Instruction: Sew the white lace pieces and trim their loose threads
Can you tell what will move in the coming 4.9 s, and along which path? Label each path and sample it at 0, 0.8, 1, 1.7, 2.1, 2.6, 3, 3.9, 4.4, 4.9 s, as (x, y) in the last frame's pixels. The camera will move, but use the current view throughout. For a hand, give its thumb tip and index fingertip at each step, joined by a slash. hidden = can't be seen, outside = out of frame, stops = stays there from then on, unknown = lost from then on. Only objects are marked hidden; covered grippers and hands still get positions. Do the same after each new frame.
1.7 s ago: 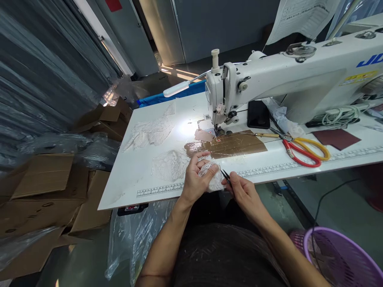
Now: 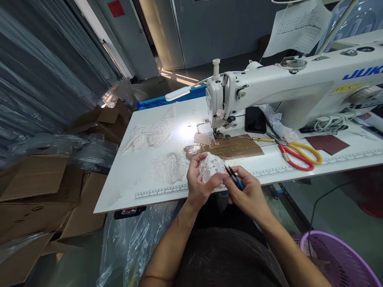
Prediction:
left hand: (218, 173)/(207, 156) (220, 165)/(216, 158) (221, 165)/(217, 157) (223, 165)/(219, 156) (222, 165)/(217, 154) (224, 167)/(219, 154) (224, 170)/(220, 157) (222, 171)/(217, 158) (221, 169)/(218, 161) (222, 170)/(219, 163)
right hand: (222, 176)/(223, 178) (235, 174)/(223, 182) (231, 174)/(219, 184) (232, 174)/(220, 184) (235, 174)/(223, 183) (234, 173)/(223, 186) (234, 172)/(230, 193) (234, 173)/(226, 193) (233, 173)/(229, 196) (233, 173)/(229, 196)

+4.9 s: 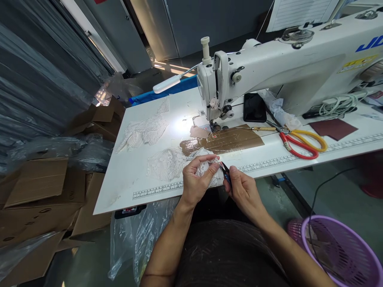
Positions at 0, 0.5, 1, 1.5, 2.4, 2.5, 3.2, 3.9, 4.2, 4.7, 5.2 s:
left hand: (219, 165)/(215, 157) (220, 164)/(215, 156) (221, 166)/(216, 156) (222, 169)/(219, 158) (225, 170)/(219, 160) (224, 169)/(220, 160) (224, 169)/(218, 159) (224, 170)/(218, 159) (225, 171)/(219, 158) (224, 169)/(217, 155) (225, 173)/(217, 157)

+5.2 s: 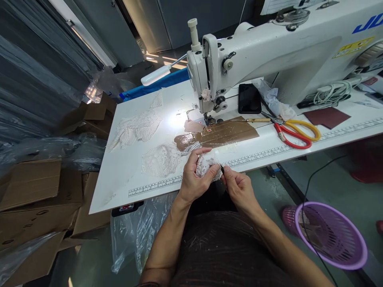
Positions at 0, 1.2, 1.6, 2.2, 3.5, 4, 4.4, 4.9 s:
blue thread snips: (223, 171) (226, 173) (235, 146) (244, 139) stops
white lace bra cup: (208, 166) (208, 168) (187, 175) (171, 172) (194, 166) (194, 165) (196, 160) (194, 150)
left hand: (219, 167)/(211, 151) (219, 170)/(208, 148) (185, 175)/(175, 162) (166, 166)/(169, 161) (196, 146)/(189, 149) (188, 154)/(181, 142) (138, 165)/(138, 157) (144, 161)/(146, 162)
right hand: (225, 167)/(229, 188) (230, 172)/(225, 184) (228, 147)/(231, 135) (182, 159)/(184, 148) (187, 149)/(189, 154) (190, 152)/(192, 151) (195, 148)/(200, 148) (187, 141)/(192, 132)

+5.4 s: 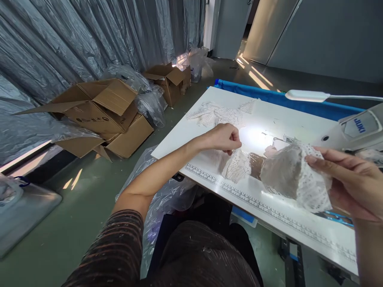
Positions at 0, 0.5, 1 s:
white lace bra cup: (295, 175) (228, 160) (251, 159)
white lace bra cup: (232, 165) (232, 165) (250, 167)
left hand: (239, 149)/(237, 150) (222, 134)/(212, 140) (258, 160)/(242, 160)
right hand: (305, 161)/(299, 151) (240, 150)/(238, 147) outside/(382, 194)

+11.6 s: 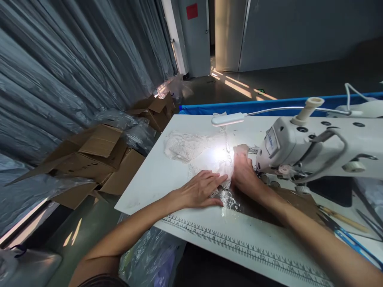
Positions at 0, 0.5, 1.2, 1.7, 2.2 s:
flat fringed white lace piece: (215, 165) (213, 162) (214, 165) (256, 228) (245, 202)
left hand: (224, 208)/(228, 178) (193, 154)/(197, 153) (210, 175)/(207, 172) (253, 205)/(259, 189) (227, 168)/(235, 160)
right hand: (237, 173)/(232, 158) (231, 181)/(225, 180) (230, 177)/(224, 166) (291, 222)/(277, 209) (267, 221)/(260, 208)

